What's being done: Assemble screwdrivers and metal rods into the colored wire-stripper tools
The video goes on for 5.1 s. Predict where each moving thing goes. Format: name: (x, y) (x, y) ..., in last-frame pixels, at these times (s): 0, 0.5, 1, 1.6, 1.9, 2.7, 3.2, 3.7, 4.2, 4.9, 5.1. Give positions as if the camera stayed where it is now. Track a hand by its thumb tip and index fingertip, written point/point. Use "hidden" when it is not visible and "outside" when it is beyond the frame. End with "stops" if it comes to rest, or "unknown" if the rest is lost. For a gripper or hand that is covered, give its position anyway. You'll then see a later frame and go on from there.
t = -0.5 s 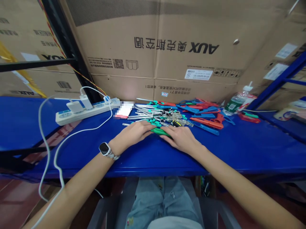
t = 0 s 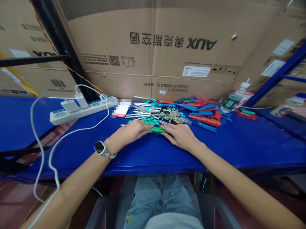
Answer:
green wire-stripper tool with metal rod: (156, 129) (157, 130) (157, 129) (156, 129) (156, 129) (155, 128) (155, 128) (155, 129) (155, 128) (159, 117) (154, 119)
left hand: (150, 131)/(155, 127) (151, 131)/(155, 129) (152, 131)/(153, 127) (153, 131)/(154, 128) (153, 131)/(155, 129) (152, 130)/(157, 128) (151, 131)/(155, 128) (152, 131)/(152, 131) (152, 129)/(151, 130) (150, 113)/(145, 115) (160, 104)/(161, 115)
right hand: (161, 133)/(159, 127) (163, 133)/(159, 127) (163, 132)/(161, 128) (156, 132)/(157, 131) (156, 132)/(155, 129) (158, 130)/(157, 129) (156, 131)/(157, 128) (155, 132)/(157, 129) (155, 131)/(158, 129) (162, 121)/(163, 129) (156, 118)/(153, 131)

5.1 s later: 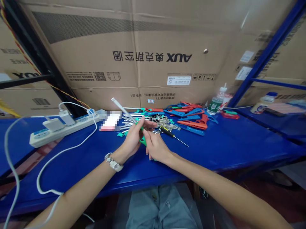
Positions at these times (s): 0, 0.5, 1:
green wire-stripper tool with metal rod: (142, 130) (138, 134) (127, 135)
left hand: (145, 116)/(148, 126) (139, 108)/(133, 122) (146, 116)/(137, 127)
right hand: (143, 130)/(142, 142) (142, 130)/(146, 142) (145, 135)/(147, 133)

